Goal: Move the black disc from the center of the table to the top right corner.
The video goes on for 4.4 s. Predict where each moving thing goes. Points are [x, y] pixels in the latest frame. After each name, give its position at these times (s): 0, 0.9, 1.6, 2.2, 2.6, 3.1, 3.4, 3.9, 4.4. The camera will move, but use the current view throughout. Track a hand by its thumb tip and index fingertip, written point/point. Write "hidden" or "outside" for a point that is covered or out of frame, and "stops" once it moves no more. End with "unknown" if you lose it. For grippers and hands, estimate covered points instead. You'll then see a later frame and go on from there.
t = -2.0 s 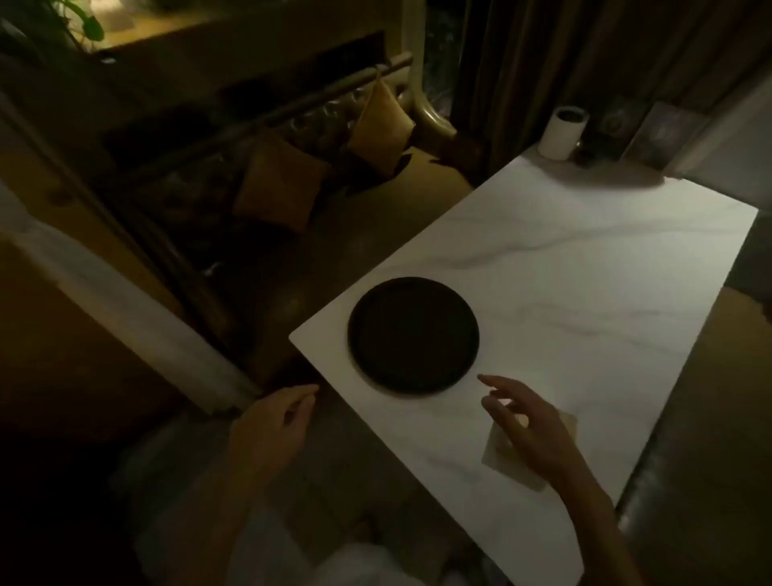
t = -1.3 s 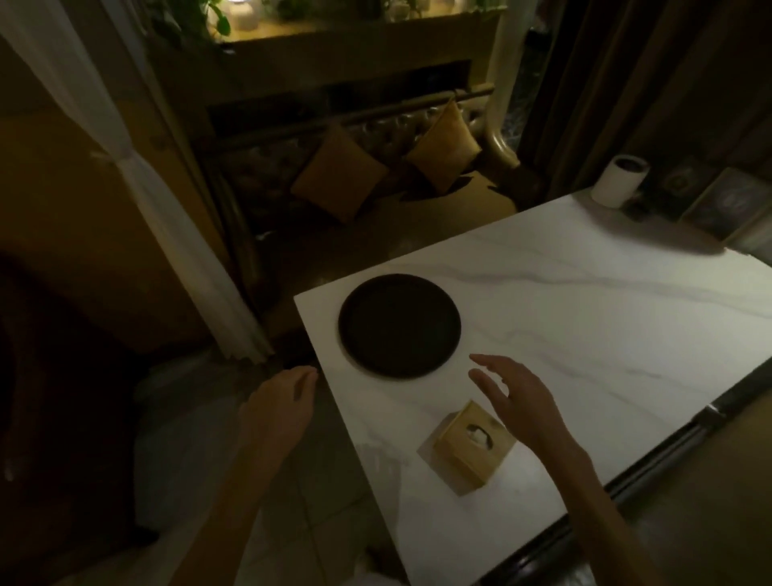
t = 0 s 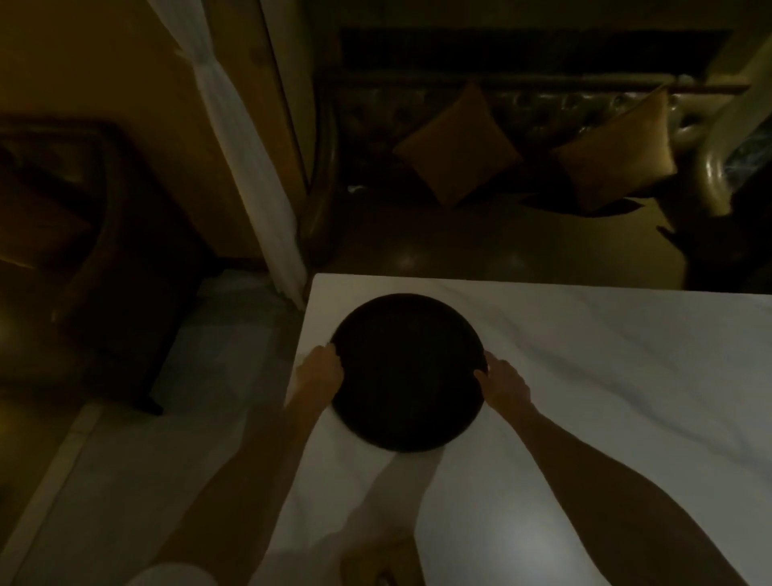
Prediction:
black round tray: [408, 371] [415, 358] [684, 413] outside outside outside outside outside outside
left hand: [333, 361]/[332, 366] [353, 351]/[325, 330] [654, 461]/[554, 389] outside outside outside outside outside outside
right hand: [477, 368]/[487, 353] [499, 345]/[501, 330] outside outside outside outside outside outside outside

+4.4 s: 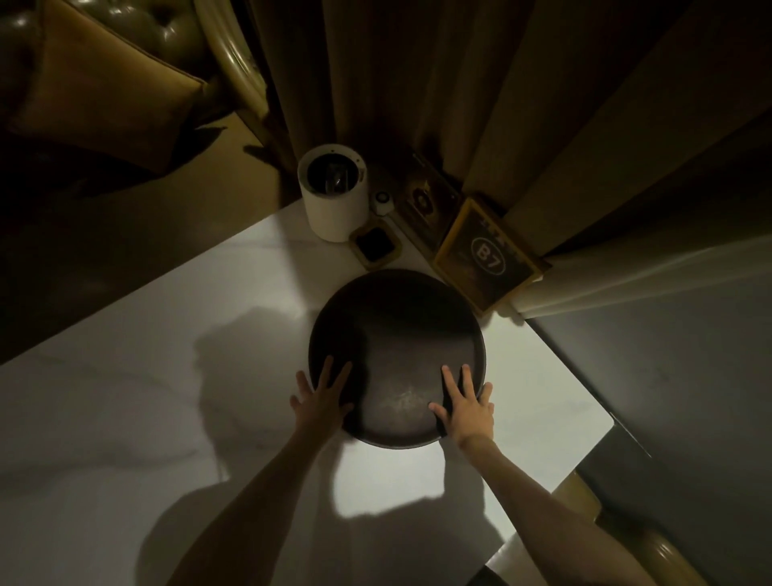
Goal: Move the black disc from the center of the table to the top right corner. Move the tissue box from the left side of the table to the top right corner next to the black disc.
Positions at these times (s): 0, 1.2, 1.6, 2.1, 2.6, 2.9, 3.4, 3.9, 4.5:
left hand: [352, 406]/[346, 364] [359, 413]/[347, 362] [354, 410]/[346, 363] [321, 388]/[316, 393] outside/[70, 568] outside outside outside outside
right hand: [432, 403]/[449, 367] [428, 409]/[445, 369] [432, 409]/[444, 369] [454, 387]/[459, 390] [249, 534]/[269, 479] outside outside outside outside

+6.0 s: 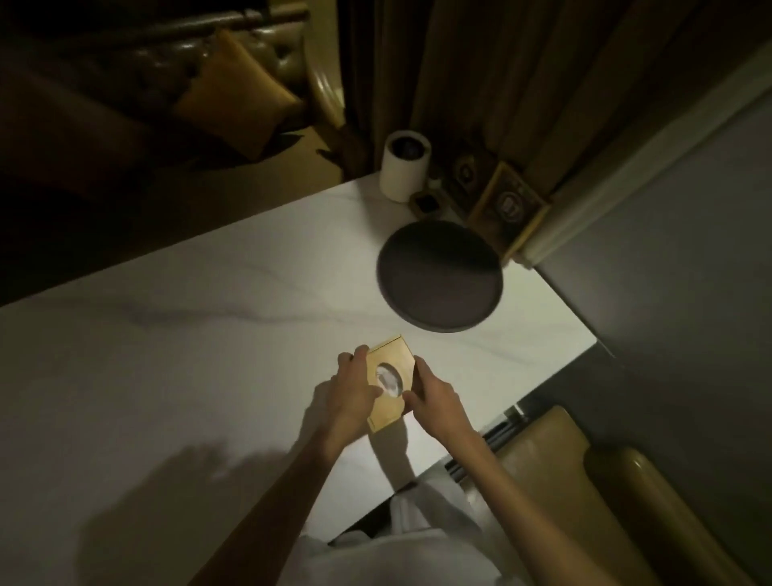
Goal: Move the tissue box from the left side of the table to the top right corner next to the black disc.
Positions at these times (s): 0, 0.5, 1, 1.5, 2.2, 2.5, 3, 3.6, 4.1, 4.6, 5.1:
wooden tissue box: [388, 382] [517, 344] [541, 302] [540, 303] [546, 298] [542, 291] [539, 290] stops
left hand: [392, 384]/[365, 351] [519, 341]/[508, 310] [546, 302]/[534, 283] [543, 293]/[531, 277] [538, 319]/[538, 290] [539, 312]/[534, 285] [547, 305]/[531, 290] [544, 301]/[528, 289] [533, 314]/[529, 286] [532, 307]/[531, 280] [531, 290]/[526, 271]
right hand: [403, 390]/[405, 363] [540, 336]/[545, 321] [564, 291]/[563, 282] [562, 293]/[561, 284] [553, 306]/[559, 289] [545, 302]/[557, 280] [555, 305]/[557, 302] [558, 307]/[564, 284] [554, 310]/[563, 291] [555, 309]/[562, 290] [566, 299]/[572, 285]

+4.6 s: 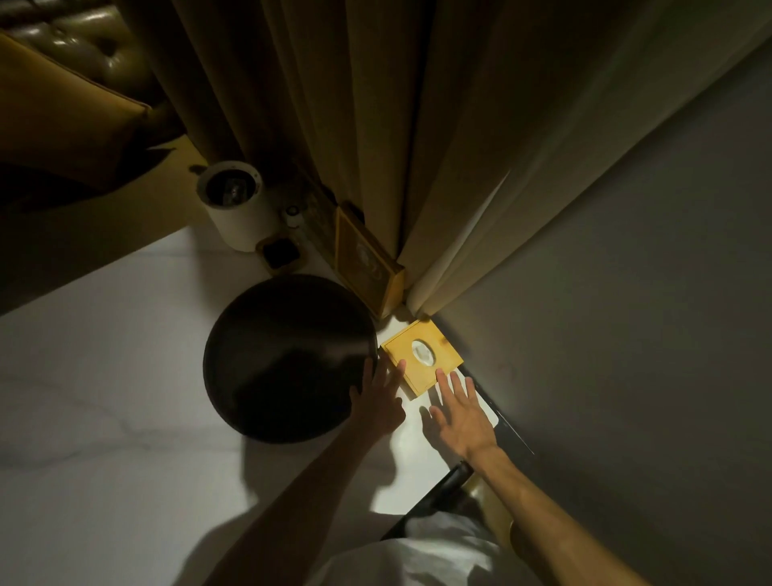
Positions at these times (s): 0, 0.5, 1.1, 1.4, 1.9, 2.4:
left hand: [401, 401]/[400, 360] [394, 383]/[390, 352] [391, 385]/[387, 358] [394, 386]/[391, 355] [398, 417]/[399, 376] [390, 413]/[398, 368]
right hand: [427, 405]/[441, 370] [434, 397]/[450, 367] [429, 384]/[459, 364] [430, 388]/[461, 368] [427, 405]/[444, 372] [436, 408]/[443, 380]

